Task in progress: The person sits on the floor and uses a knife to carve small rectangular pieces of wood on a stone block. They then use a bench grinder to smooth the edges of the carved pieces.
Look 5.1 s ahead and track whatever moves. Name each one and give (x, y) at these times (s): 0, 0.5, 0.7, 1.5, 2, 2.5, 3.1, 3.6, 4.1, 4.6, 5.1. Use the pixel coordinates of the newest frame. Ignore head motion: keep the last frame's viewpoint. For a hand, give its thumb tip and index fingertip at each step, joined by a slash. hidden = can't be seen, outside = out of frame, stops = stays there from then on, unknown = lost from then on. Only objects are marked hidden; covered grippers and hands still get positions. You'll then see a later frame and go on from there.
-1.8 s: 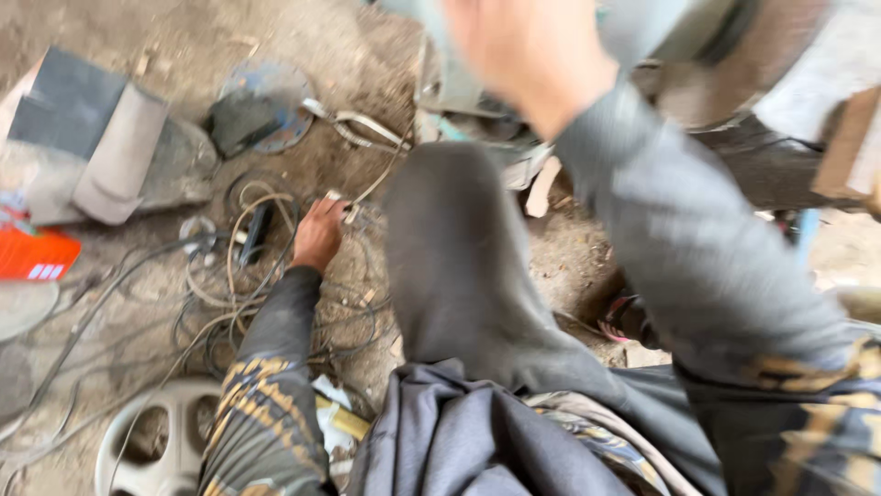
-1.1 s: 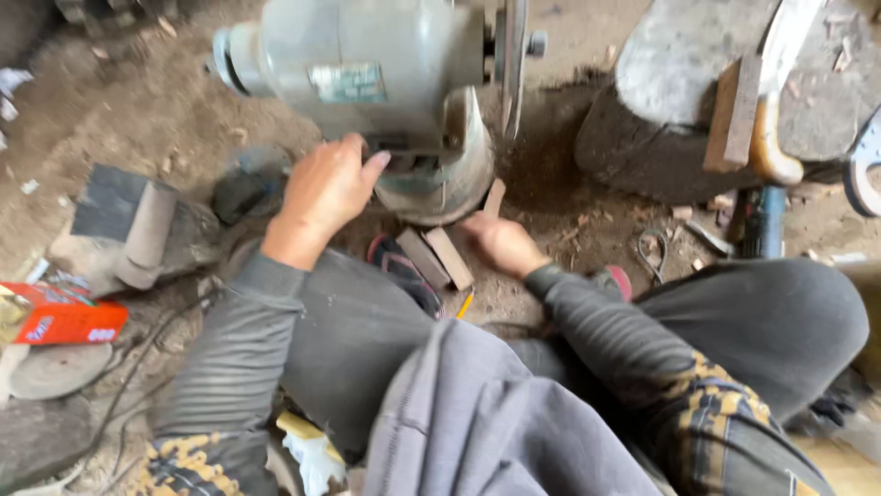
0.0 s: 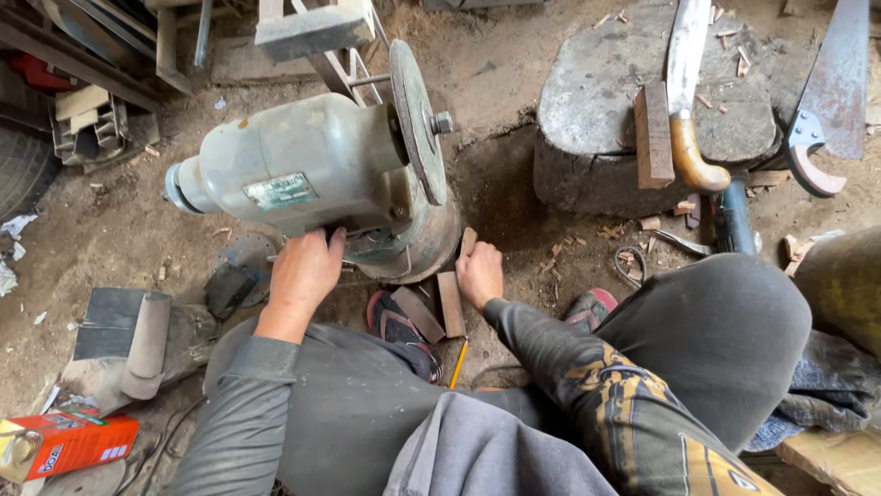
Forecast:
carved light-brown wooden handle piece: (468, 247) (479, 252) (490, 262) (574, 221) (550, 169) (498, 170) (477, 172) (476, 157) (478, 148) (475, 167) (479, 189)
left hand: (342, 227)/(328, 241) (375, 259)/(350, 301) (440, 297)/(403, 325) (574, 244)/(583, 237) (559, 232)/(568, 232) (517, 212)/(530, 229) (500, 204)/(509, 228) (491, 194)/(502, 216) (483, 189)/(497, 211) (495, 196)/(503, 223) (510, 225)/(516, 254)
right hand: (458, 254)/(470, 247) (470, 275)/(486, 250) (467, 271)/(477, 266) (601, 198)/(589, 186) (565, 134)/(556, 117) (509, 130)/(503, 129) (484, 129)/(480, 131) (492, 117)/(488, 122) (503, 115)/(501, 117) (484, 121)/(480, 130) (476, 148)/(470, 152)

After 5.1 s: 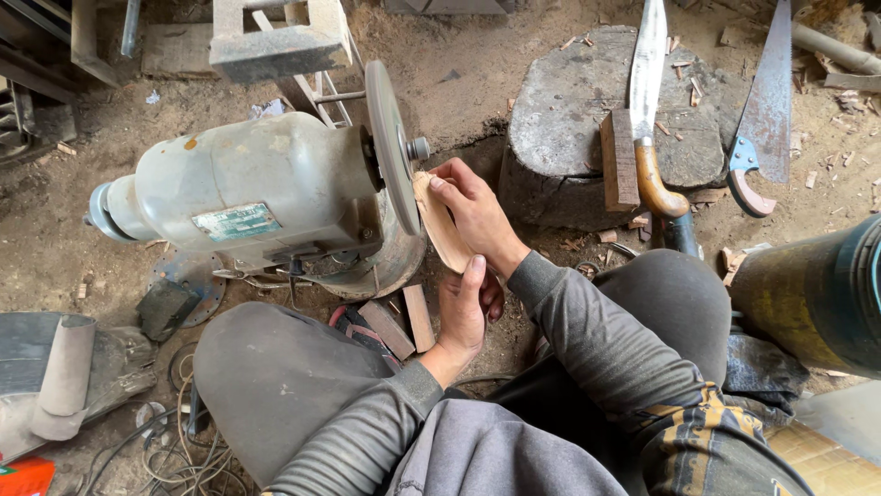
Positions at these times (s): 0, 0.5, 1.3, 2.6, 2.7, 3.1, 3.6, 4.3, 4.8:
carved light-brown wooden handle piece: (442, 222) (433, 212) (427, 171) (467, 247) (492, 239) (509, 268) (494, 247) (412, 227) (399, 216)
left hand: (475, 259)/(483, 285) (465, 255)/(474, 282) (452, 228)/(463, 253) (512, 288)/(513, 305) (521, 298)/(519, 301) (533, 299)/(522, 297) (525, 286)/(486, 263) (457, 253)/(447, 250) (445, 249)/(443, 247)
right hand: (436, 181)/(431, 183) (439, 175)/(436, 178) (453, 147)/(450, 151) (471, 201)/(453, 193) (507, 198)/(481, 186) (528, 207)/(494, 194) (525, 186)/(499, 164) (468, 179)/(453, 161) (459, 174)/(457, 156)

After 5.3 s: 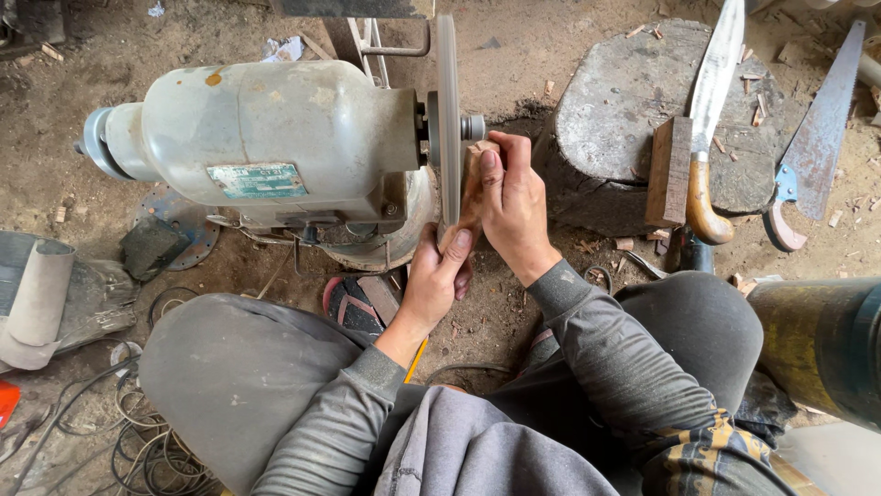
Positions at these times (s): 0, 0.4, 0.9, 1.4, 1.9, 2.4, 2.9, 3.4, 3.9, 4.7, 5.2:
carved light-brown wooden handle piece: (469, 196) (467, 204) (540, 234) (594, 248) (594, 248) (594, 248) (594, 248) (470, 212) (665, 181) (560, 72) (544, 116)
left hand: (463, 234)/(459, 236) (459, 240)/(461, 240) (477, 259)/(464, 259) (372, 253)/(375, 262) (351, 176)/(363, 200) (295, 190)/(303, 198) (374, 227)/(375, 232) (442, 270)/(425, 255) (533, 192)/(523, 157) (496, 144)/(504, 136) (494, 147)/(510, 142)
right hand: (489, 153)/(492, 139) (480, 160)/(486, 147) (505, 196)/(508, 182) (516, 259)/(531, 248) (556, 286)/(570, 280) (614, 273)/(620, 274) (559, 252)/(562, 243) (475, 231)/(474, 211) (536, 192)/(541, 166) (506, 136)/(508, 134) (504, 138)/(513, 142)

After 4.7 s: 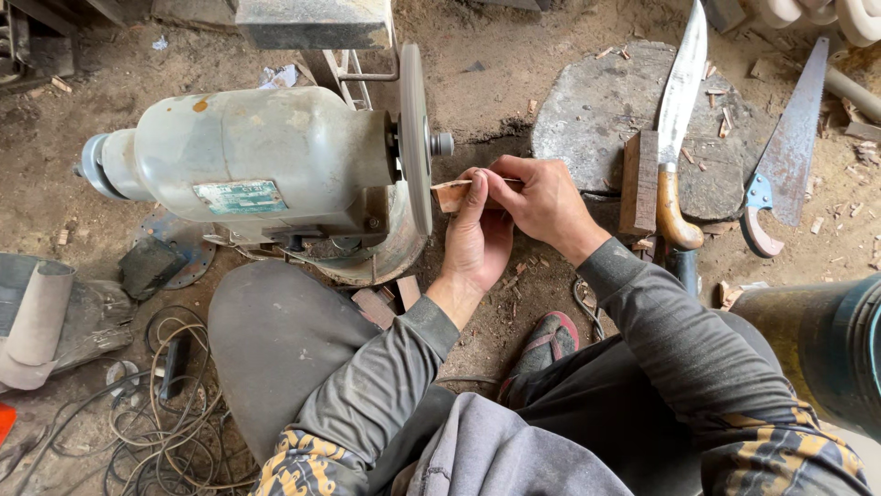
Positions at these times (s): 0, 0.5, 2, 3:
carved light-brown wooden handle piece: (471, 194) (480, 205) (474, 208) (482, 251)
left hand: (475, 185)/(483, 176) (472, 188)/(489, 181) (409, 240)/(409, 205) (417, 218)/(426, 205)
right hand: (485, 177)/(487, 173) (482, 179)/(492, 180) (495, 177)/(504, 187) (612, 287)/(623, 295)

